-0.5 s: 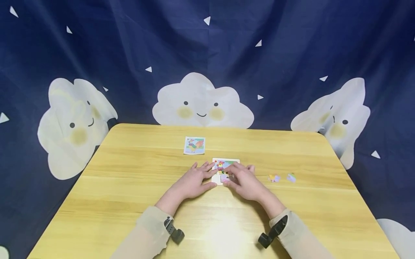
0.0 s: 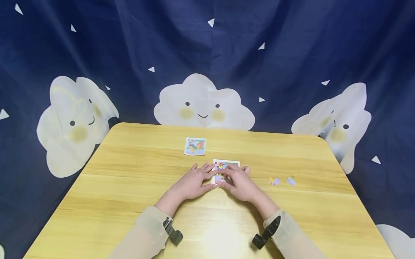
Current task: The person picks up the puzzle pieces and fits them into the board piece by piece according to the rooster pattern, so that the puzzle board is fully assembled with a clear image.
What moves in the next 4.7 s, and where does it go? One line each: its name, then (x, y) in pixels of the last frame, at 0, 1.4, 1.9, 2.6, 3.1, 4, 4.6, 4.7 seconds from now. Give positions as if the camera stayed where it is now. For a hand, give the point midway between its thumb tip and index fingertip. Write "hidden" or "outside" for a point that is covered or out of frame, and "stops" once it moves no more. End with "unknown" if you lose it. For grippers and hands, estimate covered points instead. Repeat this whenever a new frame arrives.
right hand: (216, 178) (215, 180) (215, 181) (216, 180) (218, 181) (259, 178) (271, 182) (271, 182)

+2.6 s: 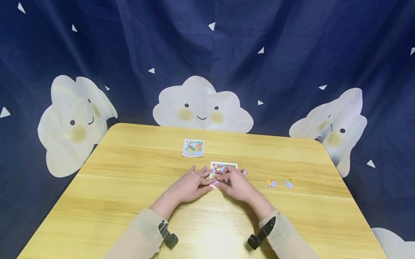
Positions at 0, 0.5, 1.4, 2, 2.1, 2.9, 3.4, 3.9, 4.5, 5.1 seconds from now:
yellow and lilac puzzle piece: (272, 183) (272, 183) (271, 184) (271, 184) (271, 184) (267, 183) (259, 179) (248, 179) (237, 182) (227, 183)
right hand: (214, 182) (216, 183) (257, 180) (269, 184) (269, 184) (266, 184) (258, 181) (246, 181) (235, 184) (224, 183)

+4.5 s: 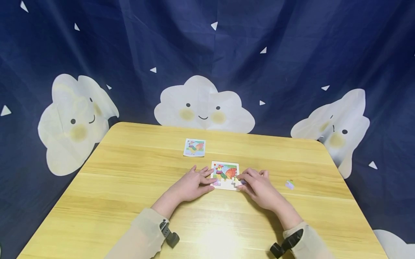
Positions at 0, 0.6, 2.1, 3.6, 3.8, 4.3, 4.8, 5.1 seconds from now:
yellow and lilac puzzle piece: (238, 183) (228, 183) stops
right hand: (236, 185) (225, 184) (221, 183) (225, 185) (229, 184) (257, 180) (284, 181) (288, 184)

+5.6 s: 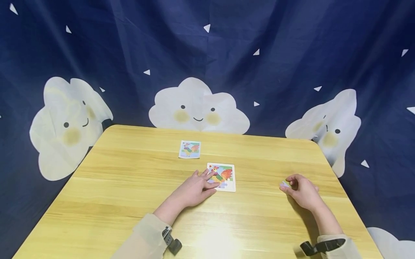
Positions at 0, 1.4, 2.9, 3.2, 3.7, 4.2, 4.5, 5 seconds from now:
blue and green puzzle piece: (285, 185) (283, 181) (244, 183) (240, 183) (232, 184) stops
right hand: (283, 184) (281, 180) (241, 182) (237, 183) (230, 183) (226, 184) stops

